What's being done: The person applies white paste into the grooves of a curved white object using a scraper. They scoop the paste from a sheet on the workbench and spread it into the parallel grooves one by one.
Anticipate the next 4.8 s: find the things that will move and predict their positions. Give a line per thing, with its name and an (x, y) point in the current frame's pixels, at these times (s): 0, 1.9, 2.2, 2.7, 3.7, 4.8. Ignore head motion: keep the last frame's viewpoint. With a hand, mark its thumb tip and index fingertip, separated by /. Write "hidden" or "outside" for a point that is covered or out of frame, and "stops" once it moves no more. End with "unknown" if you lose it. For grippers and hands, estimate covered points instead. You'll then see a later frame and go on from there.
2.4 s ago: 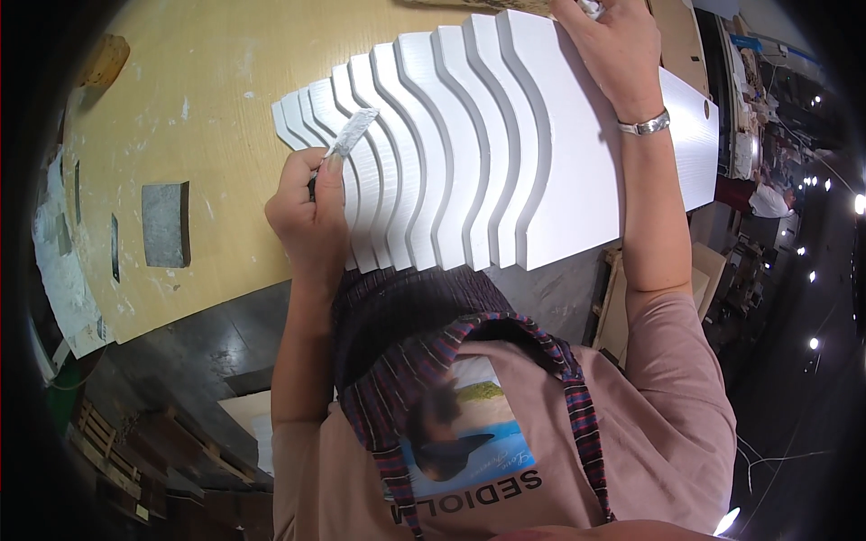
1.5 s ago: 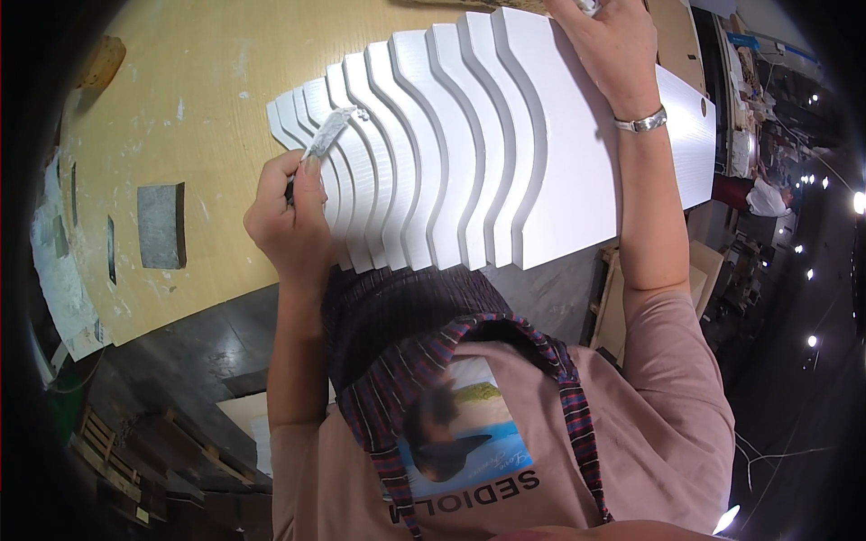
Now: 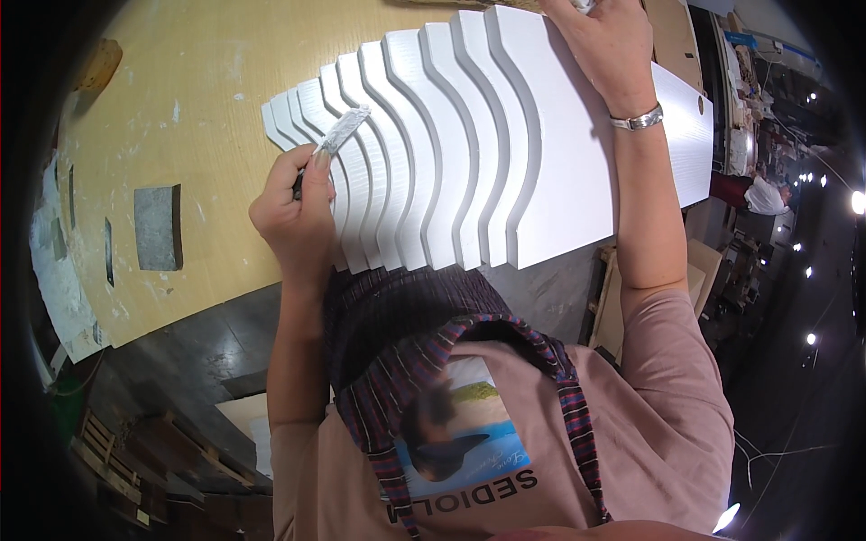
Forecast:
narrow paste-covered metal scraper: (337, 137) (332, 157) (330, 154) (326, 152) (364, 105) (352, 104)
left hand: (318, 155)/(322, 155) (309, 175)/(312, 170) (308, 171)/(313, 167) (305, 170)/(310, 167) (334, 124)/(339, 125) (337, 121)/(337, 117)
right hand: outside/(562, 1) outside outside outside outside outside

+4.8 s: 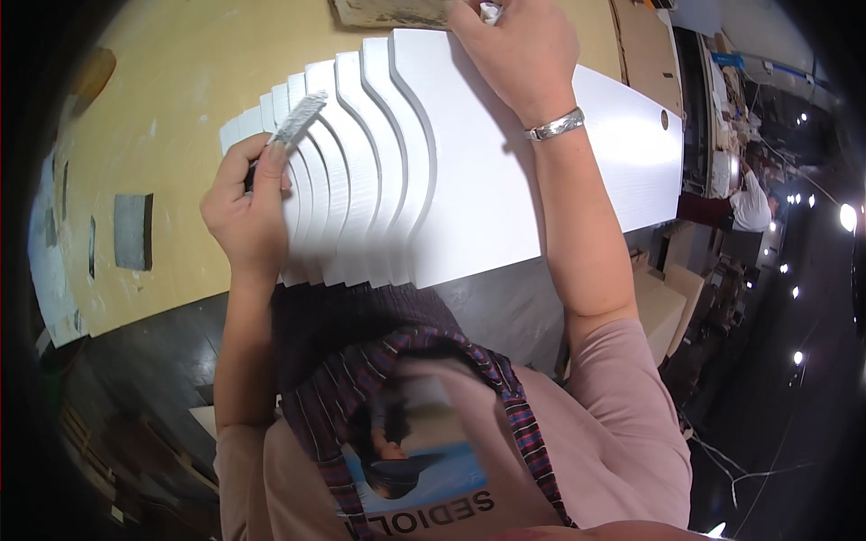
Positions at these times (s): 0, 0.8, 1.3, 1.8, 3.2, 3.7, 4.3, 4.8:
narrow paste-covered metal scraper: (291, 128) (291, 220) (299, 207) (300, 193) (293, 242) (294, 226) (296, 206) (298, 228)
left hand: (276, 145)/(279, 141) (282, 226)/(285, 236) (289, 214)/(293, 223) (293, 202)/(296, 207) (280, 243)/(285, 256) (284, 231)/(288, 244) (286, 214)/(290, 227) (285, 228)/(288, 239)

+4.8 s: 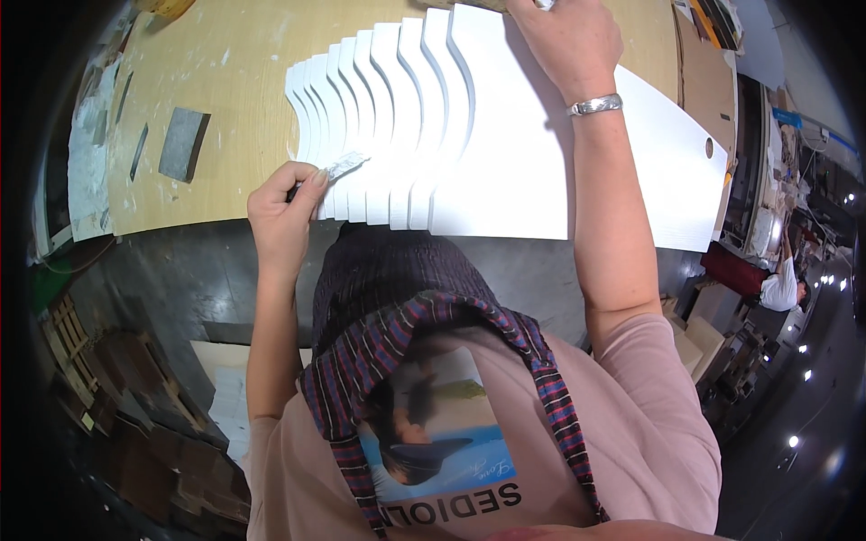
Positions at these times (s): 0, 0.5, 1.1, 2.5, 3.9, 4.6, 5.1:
narrow paste-covered metal scraper: (336, 170) (338, 155) (338, 159) (324, 190) (349, 222) (358, 221) (285, 199)
left hand: (324, 168)/(324, 179) (323, 164)/(322, 174) (322, 169)/(318, 171) (311, 191)/(312, 198) (334, 224)/(329, 226) (343, 224)/(338, 225) (276, 208)/(278, 212)

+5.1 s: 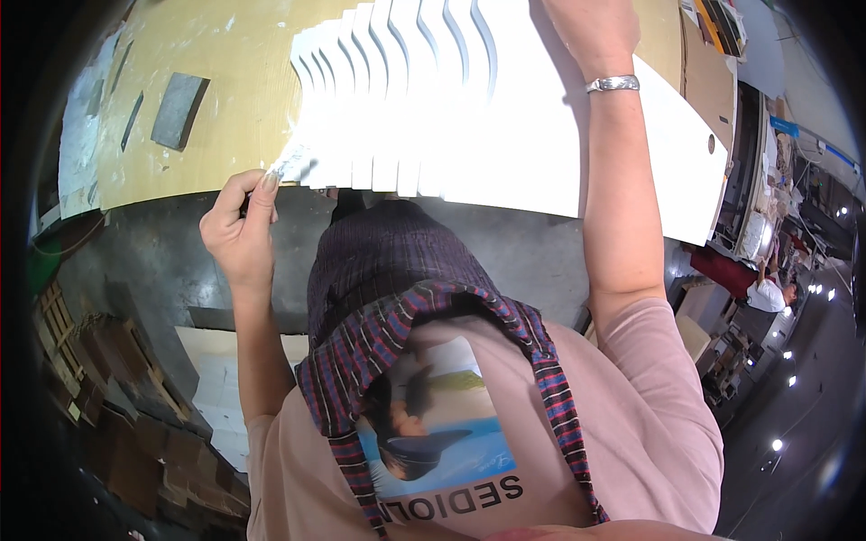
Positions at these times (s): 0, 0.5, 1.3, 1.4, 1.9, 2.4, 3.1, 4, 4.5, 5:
narrow paste-covered metal scraper: (281, 168) (301, 192) (301, 185) (302, 186) (304, 189) (298, 185) (286, 196) (312, 147) (289, 130) (290, 60)
left hand: (271, 177)/(272, 181) (292, 197)/(291, 202) (286, 192)/(284, 193) (290, 196)/(288, 200) (295, 193)/(298, 199) (288, 190)/(290, 195) (276, 205)/(279, 206) (304, 149)/(308, 155) (280, 136)/(285, 142) (278, 71)/(284, 78)

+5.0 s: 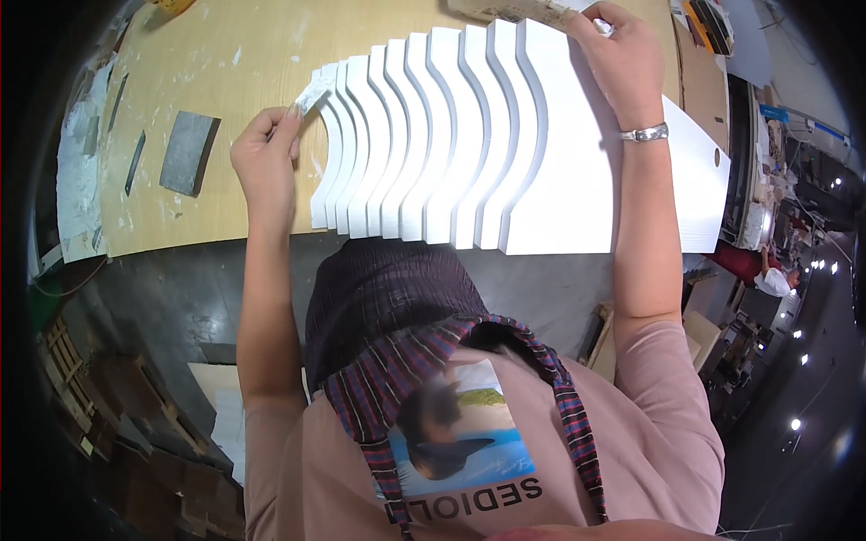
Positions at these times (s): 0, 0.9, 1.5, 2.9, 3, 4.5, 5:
narrow paste-covered metal scraper: (309, 97) (299, 75) (296, 76) (310, 123) (310, 123) (323, 172) (325, 166)
left hand: (297, 110)/(303, 117) (284, 84)/(284, 98) (286, 79)/(286, 94) (294, 130)/(298, 147) (296, 131)/(299, 148) (312, 179)/(312, 199) (310, 174)/(312, 192)

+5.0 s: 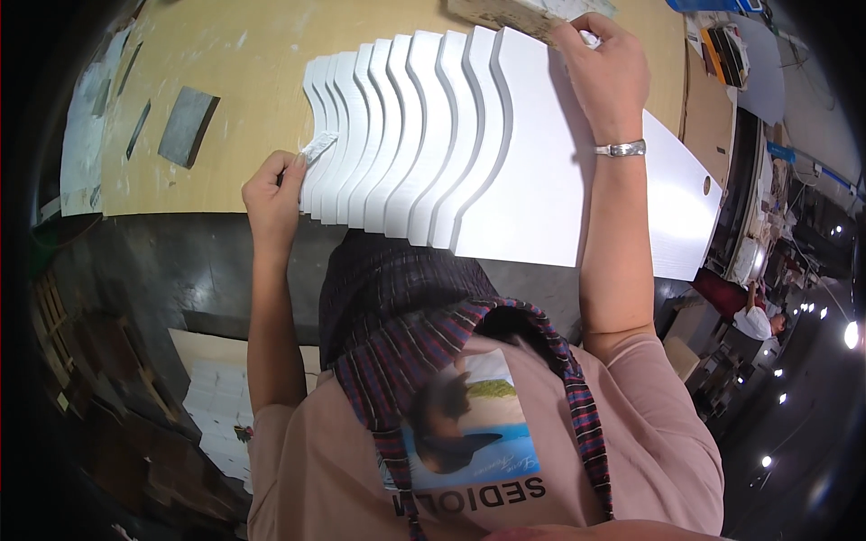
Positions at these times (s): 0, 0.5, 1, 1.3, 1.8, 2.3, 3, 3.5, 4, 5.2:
narrow paste-covered metal scraper: (314, 150) (288, 183) (294, 171) (298, 161) (285, 191) (281, 215) (282, 211) (282, 206) (282, 193) (279, 203)
left hand: (299, 155)/(299, 173) (277, 188)/(275, 207) (284, 176)/(279, 195) (286, 172)/(281, 190) (275, 196)/(276, 220) (273, 224)/(279, 243) (274, 220)/(275, 233) (274, 217)/(274, 227) (272, 202)/(271, 214) (272, 214)/(272, 222)

